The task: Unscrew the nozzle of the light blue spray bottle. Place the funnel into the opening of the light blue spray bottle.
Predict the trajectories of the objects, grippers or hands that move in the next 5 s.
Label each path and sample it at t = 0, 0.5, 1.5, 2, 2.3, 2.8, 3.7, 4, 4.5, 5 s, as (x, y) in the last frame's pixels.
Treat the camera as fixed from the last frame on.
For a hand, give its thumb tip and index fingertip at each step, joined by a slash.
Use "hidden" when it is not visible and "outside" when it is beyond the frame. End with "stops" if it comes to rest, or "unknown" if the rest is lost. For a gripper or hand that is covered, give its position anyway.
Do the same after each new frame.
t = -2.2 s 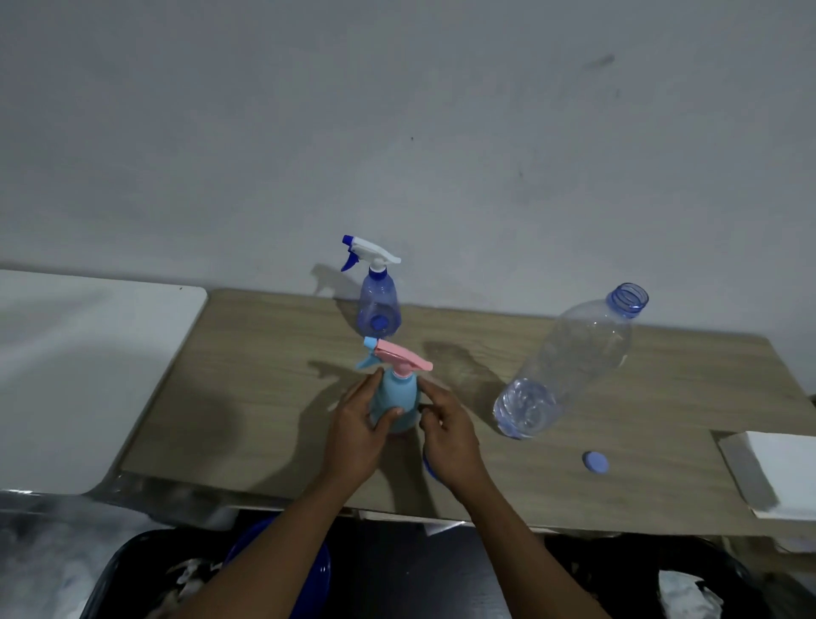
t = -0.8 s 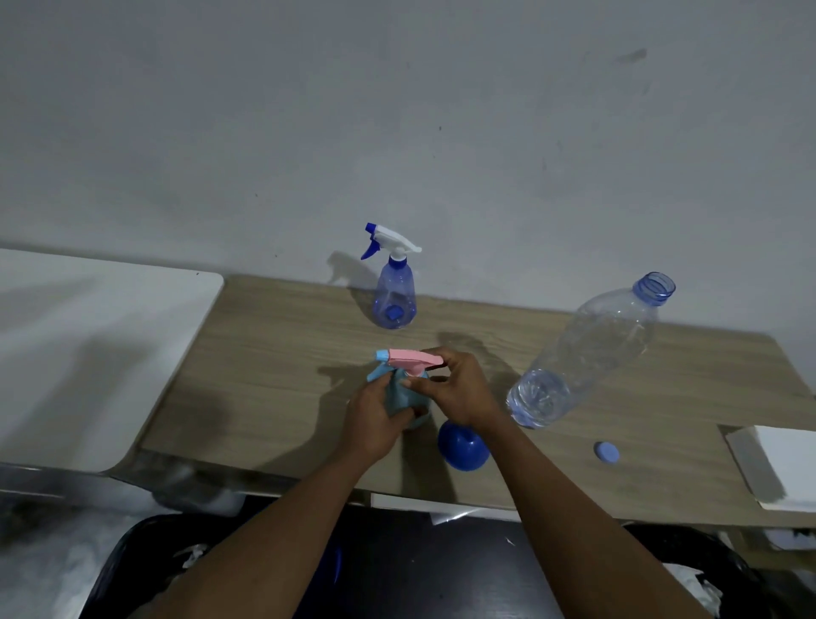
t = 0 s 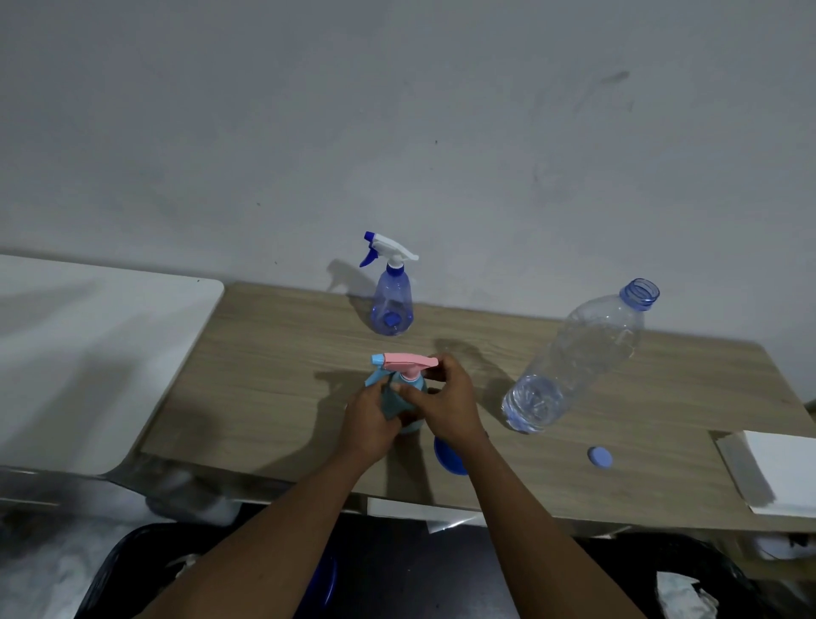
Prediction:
pink and blue spray nozzle: (405, 364) (405, 365) (409, 369) (466, 268) (462, 284) (427, 354) (433, 360) stops
blue funnel: (450, 454) (450, 454) (450, 454) (450, 454) (450, 454) (450, 454) (462, 442) (462, 442) (466, 437) (459, 381)
left hand: (403, 415)/(402, 378) (407, 416)/(401, 378) (402, 417)/(400, 376) (421, 417)/(402, 374) stops
right hand: (401, 382)/(417, 360) (407, 387)/(420, 358) (404, 377)/(411, 363) (454, 279)/(455, 276) (465, 303)/(474, 315) (435, 359)/(440, 359) (438, 469)/(473, 426) (442, 468)/(471, 429) (445, 451)/(468, 429) (448, 383)/(476, 351)

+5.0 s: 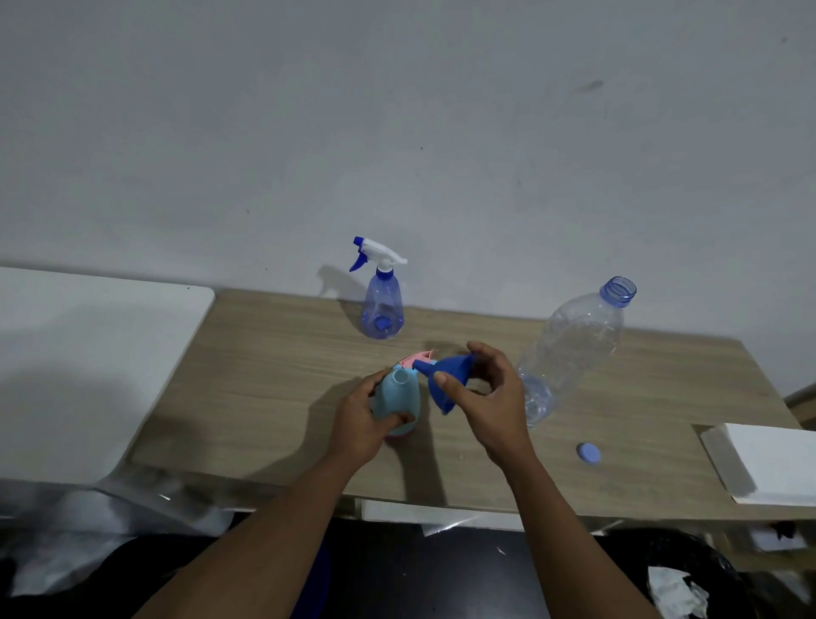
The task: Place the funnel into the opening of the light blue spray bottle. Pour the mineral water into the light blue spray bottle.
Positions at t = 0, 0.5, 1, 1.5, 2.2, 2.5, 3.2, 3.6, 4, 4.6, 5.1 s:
light blue spray bottle body: (398, 400) (394, 406) (395, 408) (401, 405) (404, 408) (407, 416) (407, 421) stops
blue funnel: (447, 379) (409, 356) (398, 358) (401, 363) stops
clear mineral water bottle: (570, 347) (570, 347) (570, 347) (570, 347) (561, 365) (540, 373) (542, 412) (547, 431) (554, 433) (556, 404) (543, 422)
left hand: (409, 420)/(393, 376) (410, 419)/(392, 380) (412, 414)/(392, 384) (415, 421)/(390, 380) (423, 412)/(387, 369) (434, 406)/(369, 347) (438, 393)/(392, 345) stops
right hand: (438, 382)/(465, 350) (381, 383)/(404, 308) (368, 382)/(396, 307) (524, 418)/(547, 428) (517, 393)/(556, 363) (509, 408)/(544, 351) (506, 439)/(550, 334) (526, 459)/(528, 354) (539, 456)/(516, 357) (552, 427)/(512, 339) (537, 454)/(515, 358)

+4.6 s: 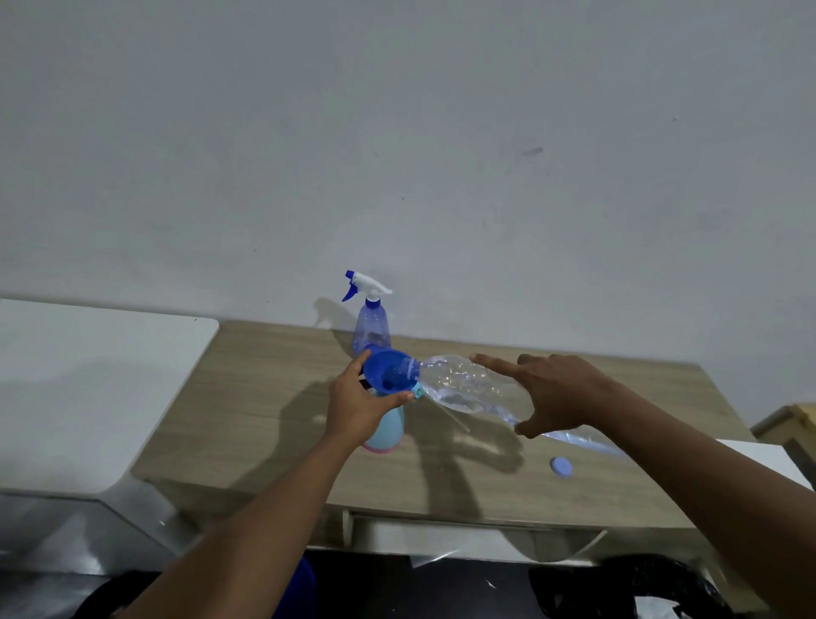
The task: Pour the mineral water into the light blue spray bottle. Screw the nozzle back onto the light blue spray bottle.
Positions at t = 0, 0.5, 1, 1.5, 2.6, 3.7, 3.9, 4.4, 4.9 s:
light blue spray bottle body: (385, 426) (384, 426) (386, 424) (386, 427) (382, 426) (385, 416) (384, 415) (384, 413) (383, 408)
pink and blue spray nozzle: (418, 391) (418, 391) (418, 391) (418, 391) (418, 391) (418, 391) (418, 391) (418, 391) (399, 378)
blue funnel: (388, 371) (389, 374) (390, 373) (389, 375) (384, 371) (419, 447) stops
clear mineral water bottle: (510, 400) (502, 417) (520, 386) (519, 396) (523, 387) stops
left hand: (414, 398)/(374, 353) (413, 402)/(377, 357) (410, 401)/(375, 358) (408, 403)/(374, 360) (400, 377)/(372, 357) (392, 407)/(382, 382) stops
right hand: (513, 425)/(475, 349) (502, 451)/(479, 366) (492, 410)/(548, 349) (483, 421)/(532, 382) (374, 396)/(397, 359) (415, 474)/(427, 428) (415, 473)/(427, 430) (414, 395)/(428, 382) (406, 384)/(411, 382)

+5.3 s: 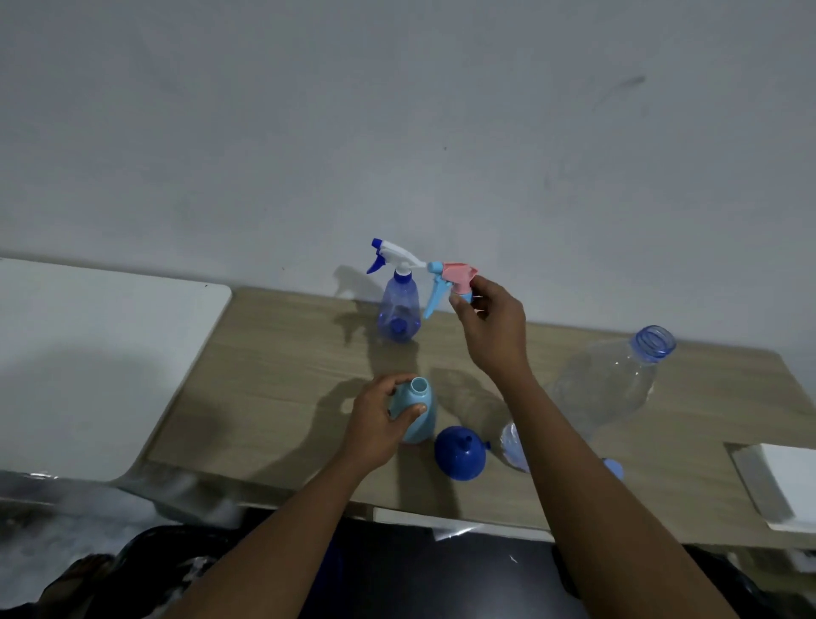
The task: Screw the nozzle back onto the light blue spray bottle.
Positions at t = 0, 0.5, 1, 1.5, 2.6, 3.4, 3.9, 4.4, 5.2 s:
pink and blue spray nozzle: (454, 277) (434, 317) (421, 376) (417, 375) (432, 370) stops
right hand: (455, 296)/(464, 281) (434, 340)/(443, 317) (417, 389)/(423, 372) (406, 389)/(425, 376) (413, 400)/(429, 387) (409, 389)/(425, 381) (411, 392)/(424, 380) (408, 388)/(416, 380) (408, 385)/(417, 378)

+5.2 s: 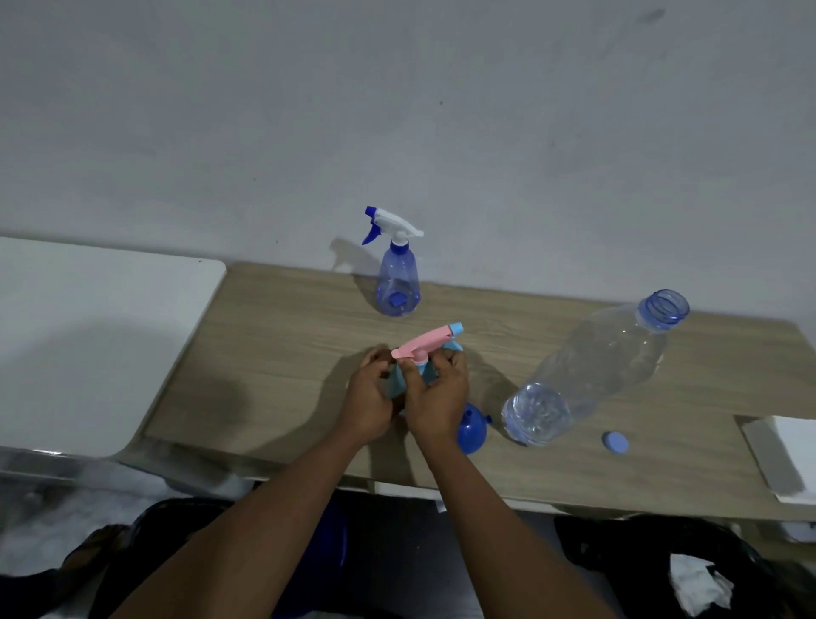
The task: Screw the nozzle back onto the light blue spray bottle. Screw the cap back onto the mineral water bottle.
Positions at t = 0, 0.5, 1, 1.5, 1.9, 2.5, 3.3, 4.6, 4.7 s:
light blue spray bottle body: (400, 384) (402, 389) (439, 438) (460, 460) (437, 416) (427, 390) (448, 293) stops
pink and blue spray nozzle: (427, 343) (429, 337) (414, 351) (415, 376) (438, 339) (433, 345) (459, 243) stops
blue funnel: (469, 429) (469, 429) (469, 429) (469, 429) (469, 429) (469, 429) (469, 429) (520, 473) (523, 474)
left hand: (416, 385)/(410, 362) (403, 409)/(403, 362) (372, 458)/(323, 381) (373, 461)/(324, 383) (373, 460)/(324, 383) (400, 453)/(331, 380) (406, 452)/(334, 376) (436, 468)/(376, 383) (449, 476)/(394, 388)
right hand: (405, 359)/(415, 352) (409, 352)/(431, 313) (403, 363)/(401, 365) (404, 367)/(414, 410) (428, 342)/(437, 355) (407, 389)/(442, 349) (436, 289)/(465, 266) (500, 437)/(498, 418) (500, 438)/(495, 420)

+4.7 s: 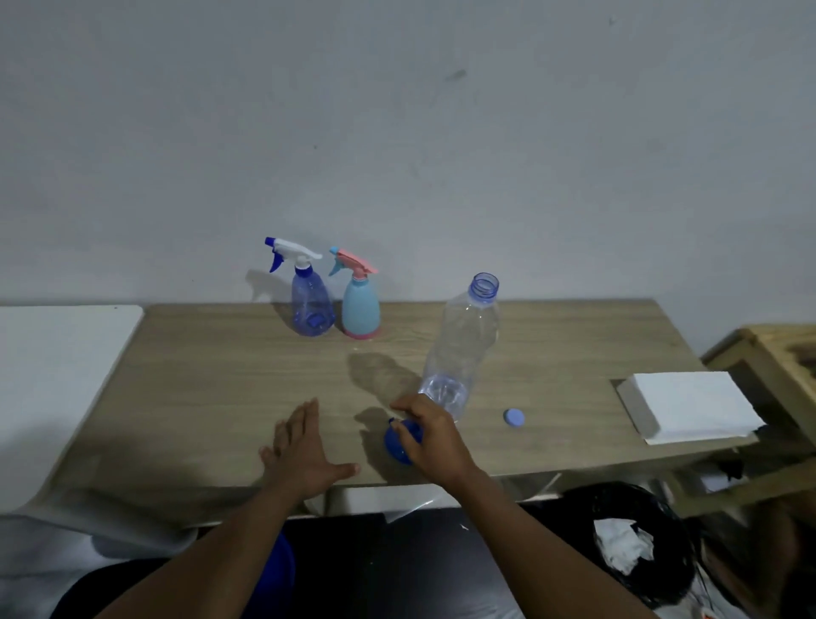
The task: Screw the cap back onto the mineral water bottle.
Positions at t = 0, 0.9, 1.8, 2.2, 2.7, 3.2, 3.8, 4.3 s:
blue funnel: (402, 440) (421, 448) stops
clear mineral water bottle: (460, 347) (460, 347) (469, 363) stops
blue bottle cap: (514, 416) (517, 414) (487, 283) (485, 280) (485, 280) (484, 286) (484, 290) (471, 287)
left hand: (364, 467)/(309, 397) (470, 392)/(428, 337) (493, 350)/(441, 297) (491, 350)/(437, 297) (491, 349)/(440, 295) (492, 353)/(440, 300) (492, 356)/(442, 302) (448, 423)/(391, 357)
right hand: (400, 422)/(395, 407) (516, 415)/(511, 395) (495, 288)/(485, 268) (481, 289)/(489, 278) (478, 285)/(495, 280) (465, 295)/(480, 262) (477, 296)/(477, 283) (460, 386)/(476, 329)

